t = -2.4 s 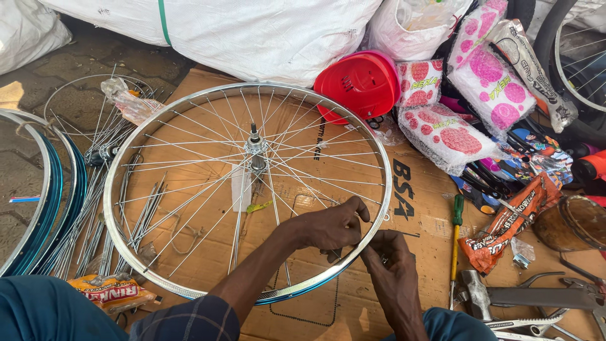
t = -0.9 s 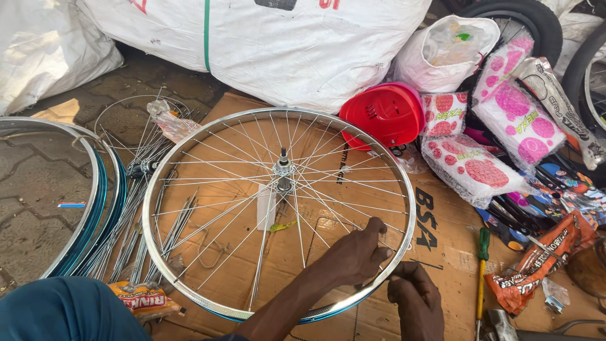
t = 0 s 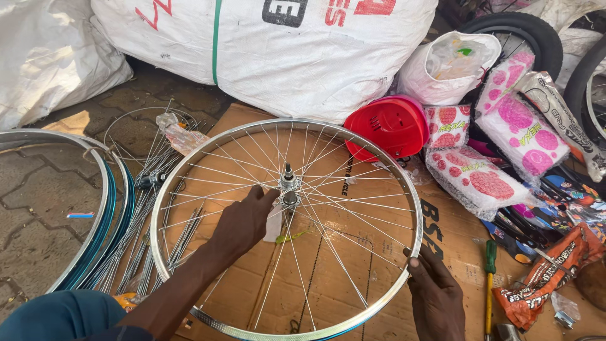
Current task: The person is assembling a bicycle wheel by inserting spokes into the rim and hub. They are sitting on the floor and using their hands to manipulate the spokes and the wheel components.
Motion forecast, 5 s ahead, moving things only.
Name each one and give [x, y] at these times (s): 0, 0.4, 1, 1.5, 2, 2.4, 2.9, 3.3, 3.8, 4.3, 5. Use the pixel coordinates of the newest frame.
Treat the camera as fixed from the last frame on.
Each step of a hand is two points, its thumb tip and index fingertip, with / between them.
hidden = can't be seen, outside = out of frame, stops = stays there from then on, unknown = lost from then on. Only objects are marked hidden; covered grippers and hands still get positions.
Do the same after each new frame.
left hand: [265, 212]/[275, 193] [266, 199]/[266, 188] [330, 217]/[331, 224] [351, 267]/[350, 264] [372, 294]/[372, 291] [371, 283]/[374, 285] [373, 277]/[376, 280] [373, 276]/[377, 280] [378, 282]/[374, 282] [378, 280]/[375, 283] [390, 276]/[398, 261]
right hand: [414, 262]/[416, 246] [413, 264]/[415, 247] [407, 263]/[411, 246] [406, 264]/[408, 246] [414, 266]/[409, 247] [426, 289]/[423, 283] [408, 295]/[405, 290] [388, 293]/[392, 291] [387, 294]/[391, 295] [387, 292]/[389, 290] [388, 292]/[391, 284]

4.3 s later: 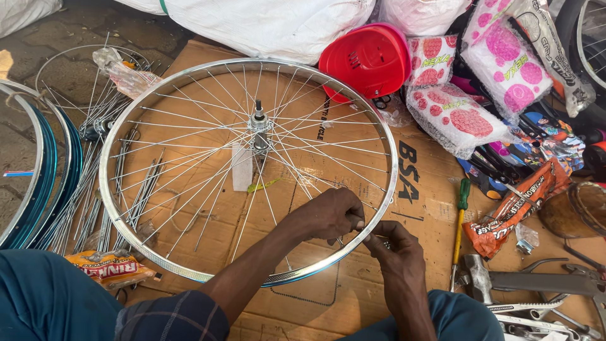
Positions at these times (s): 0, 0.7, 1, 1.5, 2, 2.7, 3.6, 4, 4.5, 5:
left hand: [358, 225]/[355, 228] [371, 220]/[380, 204] [363, 217]/[370, 207] [361, 217]/[369, 206] [359, 222]/[367, 202] [356, 218]/[367, 196] [371, 221]/[352, 222] [357, 211]/[362, 208] [361, 220]/[361, 209] [359, 224]/[358, 212]
right hand: [367, 236]/[369, 234] [369, 235]/[371, 228] [368, 236]/[368, 232] [367, 234]/[370, 229] [367, 232]/[365, 231] [364, 233]/[366, 232] [393, 231]/[390, 224] [387, 228]/[383, 220] [366, 236]/[368, 236] [365, 237]/[368, 236]

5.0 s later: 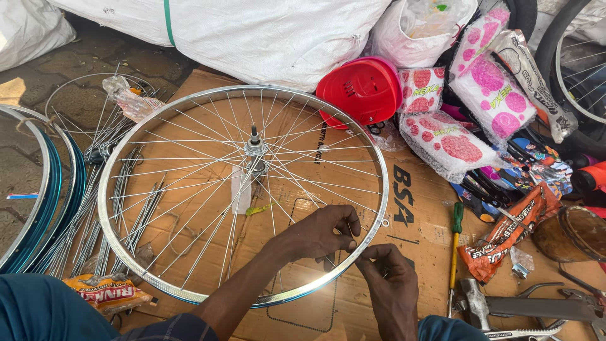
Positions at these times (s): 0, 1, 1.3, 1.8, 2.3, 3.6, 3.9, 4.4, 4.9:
left hand: [353, 247]/[351, 236] [355, 245]/[359, 235] [356, 241]/[363, 229] [351, 246]/[358, 231] [360, 240]/[364, 223] [261, 182]/[268, 184] [270, 186]/[269, 185] [259, 180]/[274, 187] [274, 189]/[281, 180]
right hand: [359, 260]/[362, 259] [357, 259]/[361, 257] [358, 257]/[360, 256] [361, 258]/[358, 259] [361, 260]/[360, 259] [375, 247]/[366, 249] [369, 246]/[369, 243] [391, 256]/[387, 247] [394, 262]/[392, 254]

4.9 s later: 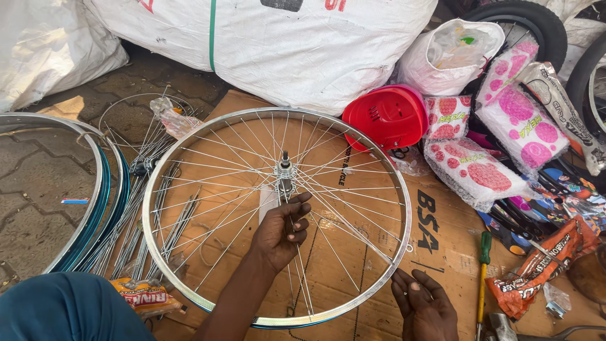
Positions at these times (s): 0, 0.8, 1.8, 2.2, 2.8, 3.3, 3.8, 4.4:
left hand: [300, 204]/[307, 196] [322, 206]/[336, 200] [382, 266]/[379, 267] [384, 266]/[378, 248] [381, 266]/[378, 250] [383, 268]/[385, 251] [384, 270]/[384, 255] [385, 272]/[386, 257]
right hand: [417, 285]/[415, 276] [401, 275]/[397, 273] [411, 281]/[408, 276] [393, 281]/[397, 277] [389, 280]/[392, 275] [391, 279]/[387, 275] [388, 283]/[385, 281] [388, 282]/[390, 276]

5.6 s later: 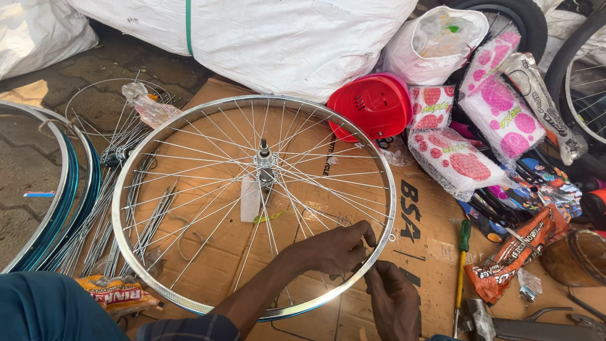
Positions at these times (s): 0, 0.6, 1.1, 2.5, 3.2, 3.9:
left hand: [361, 251]/[367, 245] [361, 253]/[361, 240] [358, 261]/[360, 231] [341, 258]/[342, 238] [352, 260]/[357, 252] [356, 270]/[355, 253]
right hand: [369, 271]/[366, 268] [369, 271]/[366, 271] [392, 275]/[386, 266] [377, 268]/[372, 265] [366, 283]/[368, 280] [365, 279]/[368, 277]

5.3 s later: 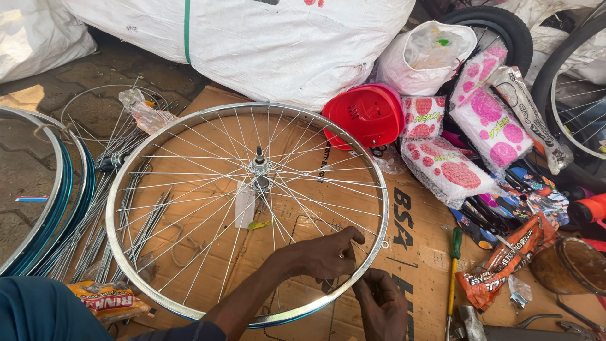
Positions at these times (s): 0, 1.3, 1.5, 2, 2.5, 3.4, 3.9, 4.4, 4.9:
left hand: [353, 269]/[360, 244] [323, 192]/[312, 194] [309, 203]/[300, 196] [283, 202]/[278, 197] [315, 242]/[287, 219] [349, 270]/[353, 263] [345, 265]/[351, 260] [345, 267]/[350, 260] [349, 275]/[352, 259]
right hand: [358, 279]/[358, 276] [359, 286]/[359, 283] [365, 284]/[365, 277] [384, 289]/[381, 288] [366, 278]/[364, 278] [370, 283]/[370, 279] [360, 291]/[366, 287] [360, 291]/[366, 286] [359, 288]/[359, 283]

